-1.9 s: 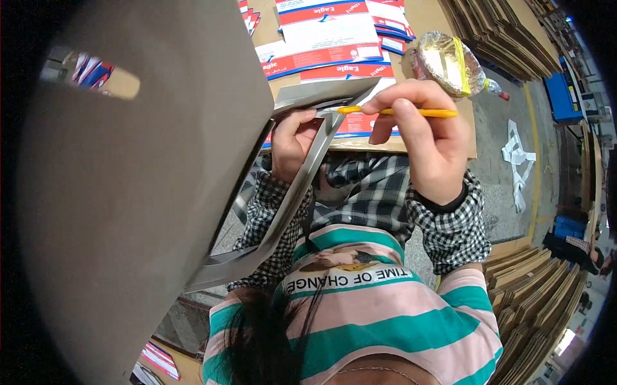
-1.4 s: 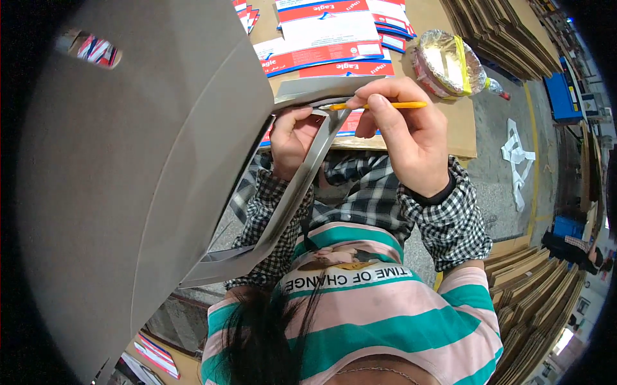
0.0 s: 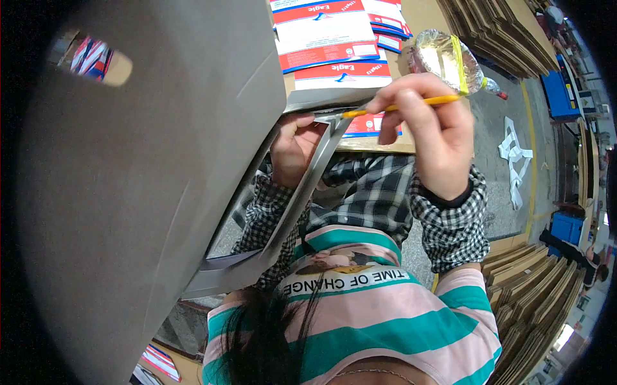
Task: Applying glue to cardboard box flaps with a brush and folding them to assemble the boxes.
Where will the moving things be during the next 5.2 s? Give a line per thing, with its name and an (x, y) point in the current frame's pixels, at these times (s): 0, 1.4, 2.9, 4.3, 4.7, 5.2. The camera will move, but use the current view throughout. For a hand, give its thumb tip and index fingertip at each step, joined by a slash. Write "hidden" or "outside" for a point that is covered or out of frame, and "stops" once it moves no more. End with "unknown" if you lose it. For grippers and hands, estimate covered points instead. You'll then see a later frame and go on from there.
yellow glue brush: (397, 107) (474, 96) (367, 41) (407, 73) (412, 78) (441, 104)
flat red, white and blue Eagle carton: (174, 164) (246, 73) (192, 51) stops
left hand: (306, 114)/(318, 92) (268, 122)/(269, 111) (222, 68)/(209, 54) (223, 70)/(219, 60) (262, 82)/(259, 57) (266, 72)/(270, 56)
right hand: (404, 95)/(388, 94) (512, 97)/(496, 86) (394, 21)/(379, 27) (434, 61)/(421, 61) (439, 67)/(424, 67) (466, 97)/(452, 93)

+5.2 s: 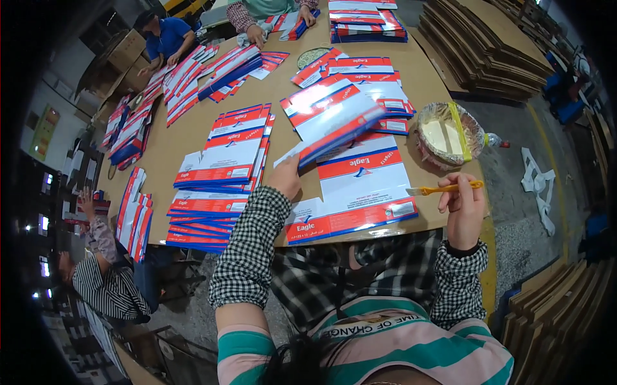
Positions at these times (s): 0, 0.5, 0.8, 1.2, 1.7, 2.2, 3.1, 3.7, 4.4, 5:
yellow glue brush: (445, 189) (463, 195) (442, 193) (436, 200) (423, 202) (417, 199) (427, 197) (427, 196) (428, 196) (481, 137)
flat red, white and blue Eagle carton: (334, 119) (349, 165) (350, 175) (351, 174) (348, 175) (347, 173) (350, 173) stops
left hand: (295, 171)/(297, 155) (309, 225)/(310, 209) (315, 230)/(309, 218) (322, 230)/(306, 197) (323, 228)/(305, 197) (318, 223)/(304, 206) (309, 211)/(302, 199) (310, 214)/(301, 199) (312, 214)/(303, 199) (304, 217)/(300, 206)
right hand: (466, 177)/(454, 175) (486, 184)/(474, 182) (467, 182)/(454, 179) (460, 186)/(446, 185) (442, 188)/(430, 189) (437, 185)/(424, 186) (448, 183)/(436, 184) (447, 181)/(435, 182) (449, 181)/(437, 182) (495, 129)/(485, 128)

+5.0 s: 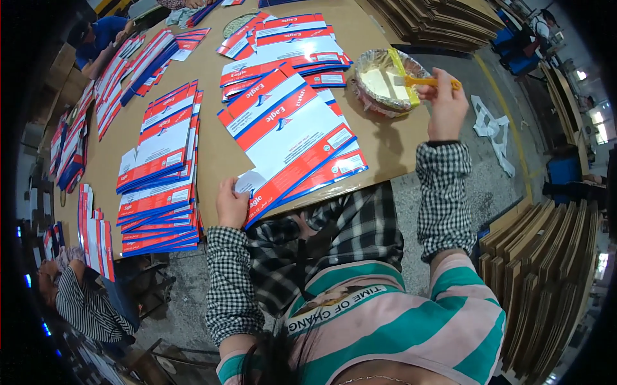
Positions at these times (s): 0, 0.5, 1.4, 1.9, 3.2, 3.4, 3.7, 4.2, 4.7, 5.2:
yellow glue brush: (427, 82) (384, 71) (387, 73) (313, 134) (281, 153) (280, 156) (281, 157) (280, 160) stops
left hand: (245, 194)/(239, 183) (245, 195)/(237, 185) (246, 193)/(239, 183) (246, 180)/(244, 180) (248, 187)/(247, 184) stops
right hand: (444, 73)/(431, 72) (386, 58)/(384, 66) (393, 59)/(389, 65) (335, 107)/(325, 116) (288, 131)/(286, 139) (286, 134)/(284, 141) (287, 137)/(284, 145) (285, 142)/(283, 151) (283, 148)/(282, 156) (287, 148)/(283, 154)

